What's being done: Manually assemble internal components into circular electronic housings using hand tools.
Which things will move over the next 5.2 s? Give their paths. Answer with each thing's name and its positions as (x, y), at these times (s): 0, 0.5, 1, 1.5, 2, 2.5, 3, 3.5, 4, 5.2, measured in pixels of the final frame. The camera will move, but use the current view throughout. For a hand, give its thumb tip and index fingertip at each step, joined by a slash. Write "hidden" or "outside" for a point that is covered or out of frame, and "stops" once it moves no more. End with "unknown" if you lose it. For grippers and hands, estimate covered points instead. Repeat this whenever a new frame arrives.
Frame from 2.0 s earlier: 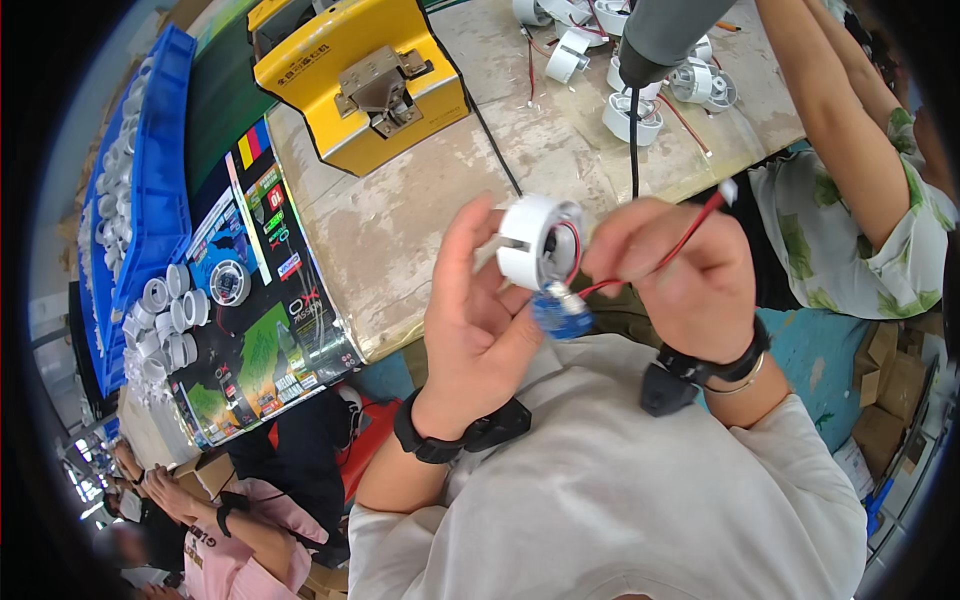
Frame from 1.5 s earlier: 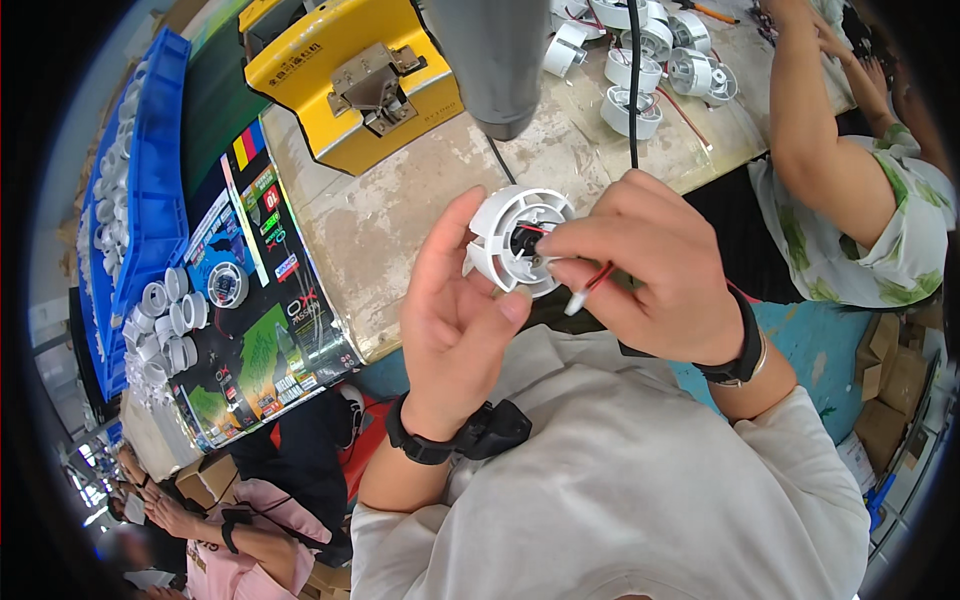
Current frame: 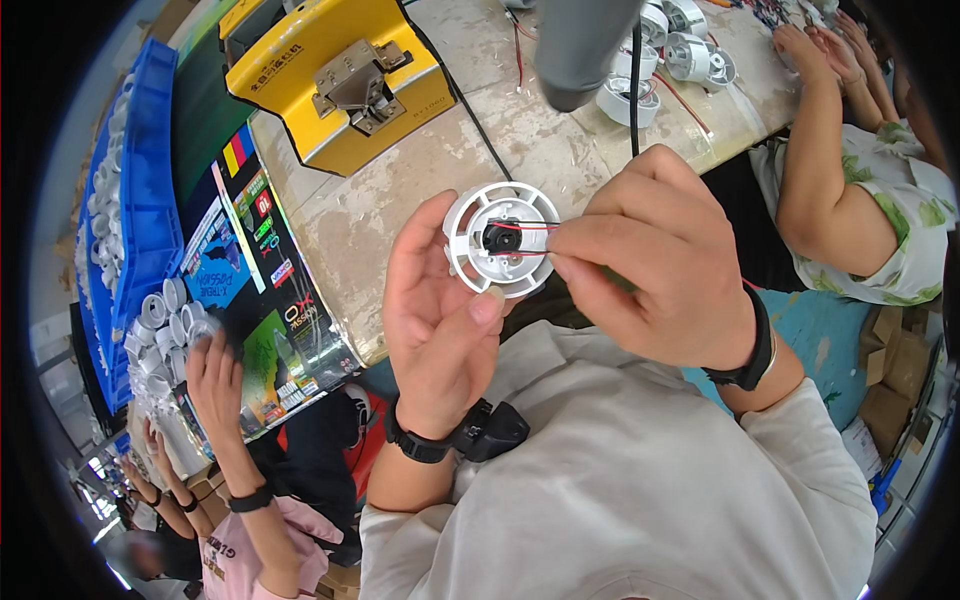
white round housing with wired blue circuit board: (502, 240) (505, 238) (502, 231) (529, 210) (501, 226) (497, 240) (517, 253) (518, 266) (517, 265) (528, 263)
left hand: (486, 289)/(440, 191) (508, 303)/(439, 198) (543, 288)/(430, 196) (474, 270)/(449, 194) (454, 237)/(482, 184) (473, 241)/(474, 176) (500, 282)/(483, 182) (486, 295)/(490, 192) (510, 280)/(486, 196) (540, 306)/(508, 200)
right hand: (575, 253)/(563, 240) (574, 259)/(567, 244) (533, 283)/(525, 224) (536, 267)/(521, 233) (531, 300)/(521, 286) (577, 333)/(573, 312) (577, 307)/(583, 273) (601, 302)/(598, 259) (608, 295)/(607, 269) (563, 285)/(525, 261)

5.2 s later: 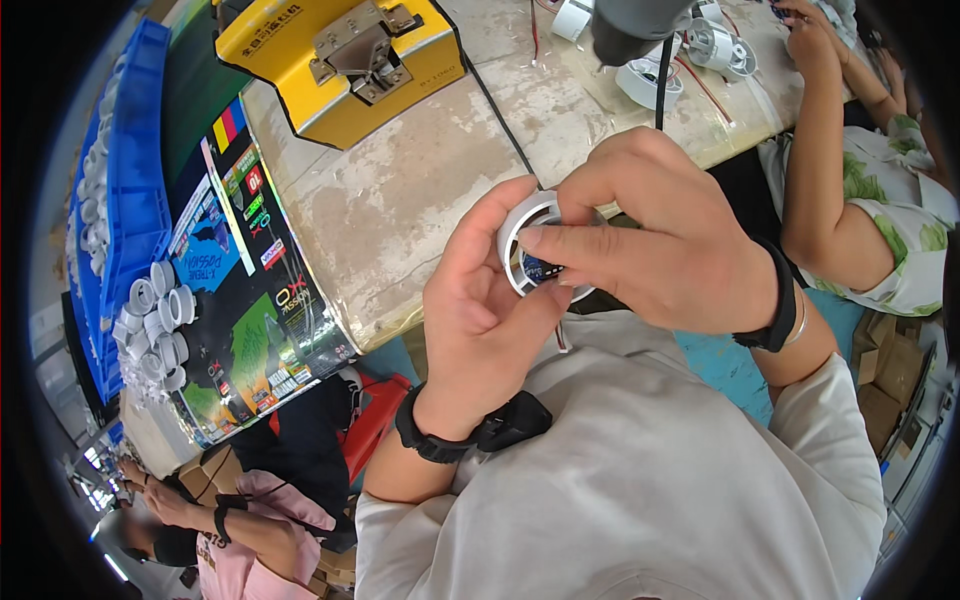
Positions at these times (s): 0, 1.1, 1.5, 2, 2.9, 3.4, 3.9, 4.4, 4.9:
white round housing with wired blue circuit board: (546, 247) (531, 272) (507, 259) (431, 245) (399, 224) (395, 216) (393, 215) (394, 214) (398, 223)
gray electric screwdriver: (639, 26) (639, 26) (639, 26) outside outside outside outside (370, 29) (412, 14)
left hand: (556, 295)/(526, 178) (539, 292)/(511, 188) (525, 273)/(496, 186) (455, 243)/(433, 190) (439, 231)/(418, 188) (432, 216)/(414, 177) (430, 207)/(417, 174) (440, 206)/(424, 173) (441, 209)/(428, 176)
right hand: (582, 272)/(546, 245) (586, 300)/(566, 252) (582, 296)/(569, 243) unknown

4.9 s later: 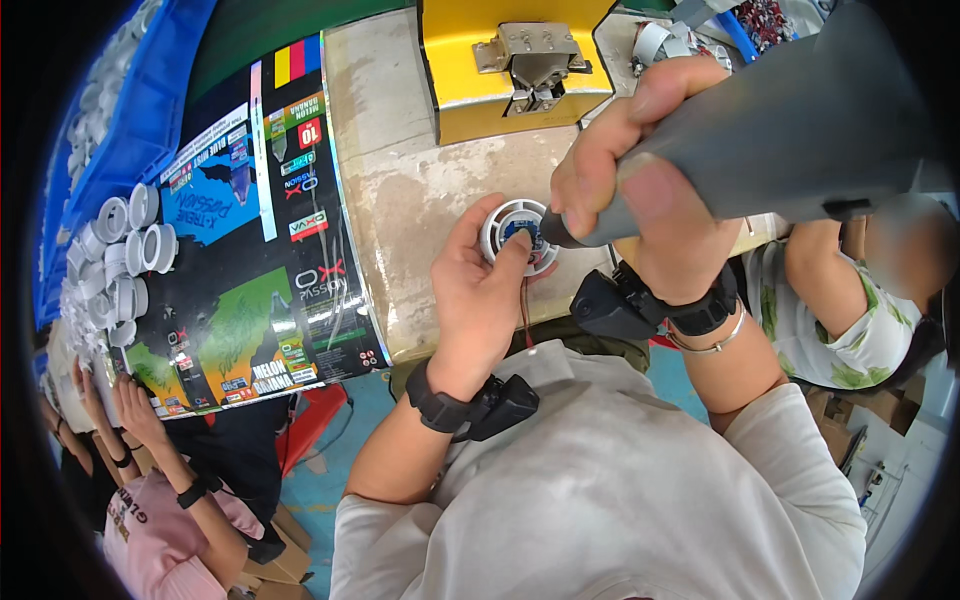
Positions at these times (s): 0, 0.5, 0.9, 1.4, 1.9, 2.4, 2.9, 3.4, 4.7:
white round housing with wired blue circuit board: (519, 237) (298, 240) (225, 239) (290, 197) hidden hidden hidden hidden hidden
white round housing with wired blue circuit board: hidden hidden hidden (842, 260) (643, 343) (657, 328) (659, 335) (666, 329) (687, 321)
gray electric screwdriver: (758, 142) (824, 57) stops
left hand: (523, 235)/(509, 199) (287, 235)/(271, 202) (210, 225)/(182, 203) (622, 375)/(618, 305) (618, 286)/(651, 278) (671, 322)/(658, 269) (662, 307)/(659, 273) (689, 323)/(661, 270) (667, 313)/(668, 260)
right hand: (639, 186)/(650, 94) (760, 225)/(857, 136) (716, 103)/(727, 87) (830, 288)/(853, 258) (698, 344)/(723, 317) (667, 342)/(680, 313) (665, 349)/(674, 332) (670, 338)/(688, 320) (702, 317)/(717, 284)

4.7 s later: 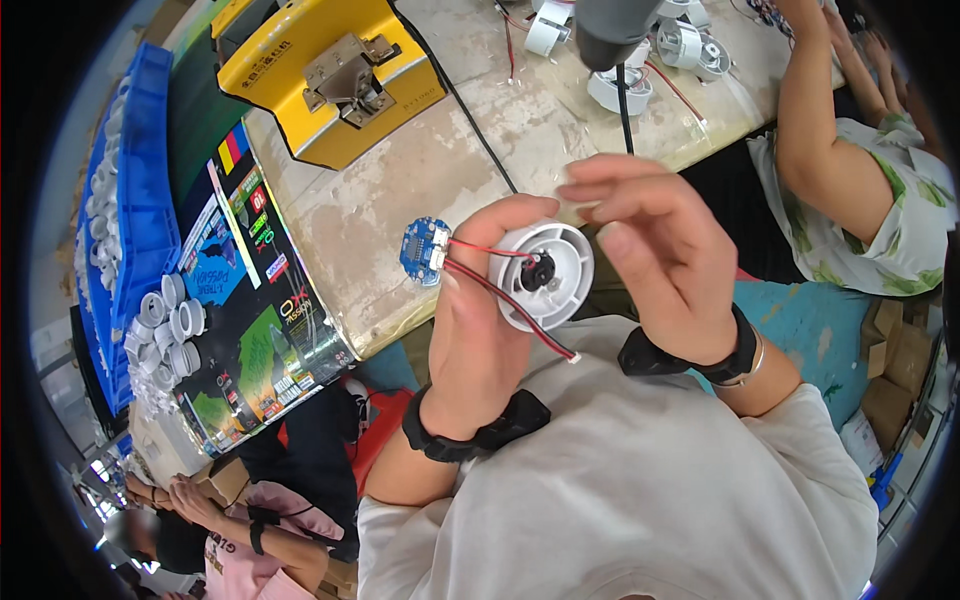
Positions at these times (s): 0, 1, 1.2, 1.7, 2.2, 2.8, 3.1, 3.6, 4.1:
white round housing with wired blue circuit board: (542, 274) (532, 271) (548, 251) (546, 258) (500, 241) (509, 261) (524, 273) (526, 288) (523, 276)
left hand: (440, 284)/(533, 204) (403, 229)/(515, 189) (515, 276)/(526, 184) (552, 314)/(526, 211) (536, 292)/(469, 190) (449, 281)/(487, 197) (471, 299)/(502, 206) (484, 337)/(489, 208) (492, 328)/(487, 195)
right hand: (592, 259)/(600, 212) (549, 343)/(537, 284) (557, 302)/(558, 278) (577, 332)/(587, 254) (570, 325)/(551, 183) (605, 343)/(590, 326) (556, 264)/(555, 231) (546, 300)/(556, 278) (544, 310)/(555, 300)

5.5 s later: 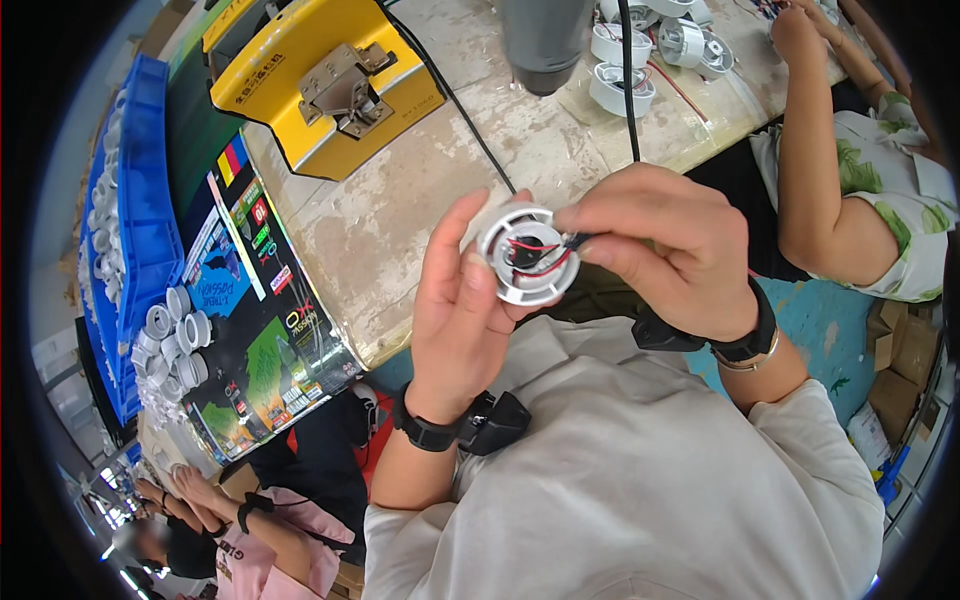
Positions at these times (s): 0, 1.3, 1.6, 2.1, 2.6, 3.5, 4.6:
white round housing with wired blue circuit board: (526, 255) (564, 269) (567, 280) (564, 273) (564, 277) (547, 271) (570, 282)
left hand: (474, 259)/(485, 190) (533, 270)/(531, 211) (538, 284)/(547, 220) (543, 283)/(541, 217) (554, 299)/(544, 217) (551, 293)/(530, 219) (570, 312)/(556, 229)
right hand: (578, 258)/(566, 220) (610, 278)/(608, 257) (622, 282)/(617, 262) (598, 305)/(582, 272) (612, 321)/(595, 287) (616, 298)/(617, 262) (596, 284)/(584, 269)

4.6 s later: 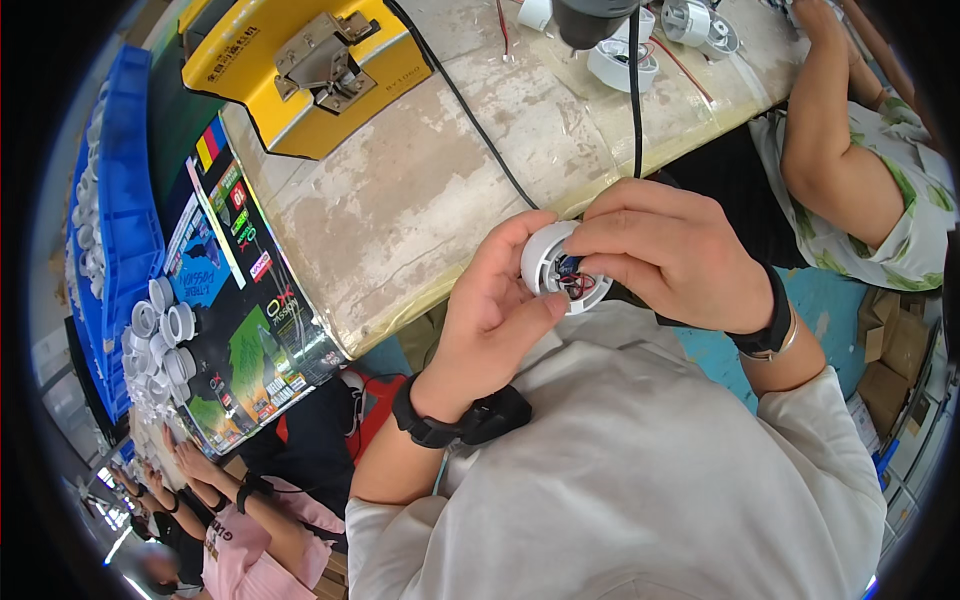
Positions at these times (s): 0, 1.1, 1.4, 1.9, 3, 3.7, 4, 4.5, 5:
white round housing with wired blue circuit board: (567, 267) (577, 286) (573, 287) (567, 290) (519, 267) (407, 229) (409, 229) (399, 218) (397, 211)
gray electric screwdriver: (595, 19) (595, 19) (595, 19) (595, 19) (595, 19) outside outside outside outside
left hand: (566, 299)/(551, 210) (592, 345)/(575, 222) (585, 351)/(572, 219) (572, 335)/(568, 224) (529, 291)/(512, 209) (413, 245)/(384, 189) (418, 242)/(387, 188) (398, 228)/(375, 182) (400, 218)/(376, 178)
right hand: (596, 269)/(583, 254) (605, 293)/(587, 282) (608, 302)/(585, 281) (597, 312)/(577, 279) unknown

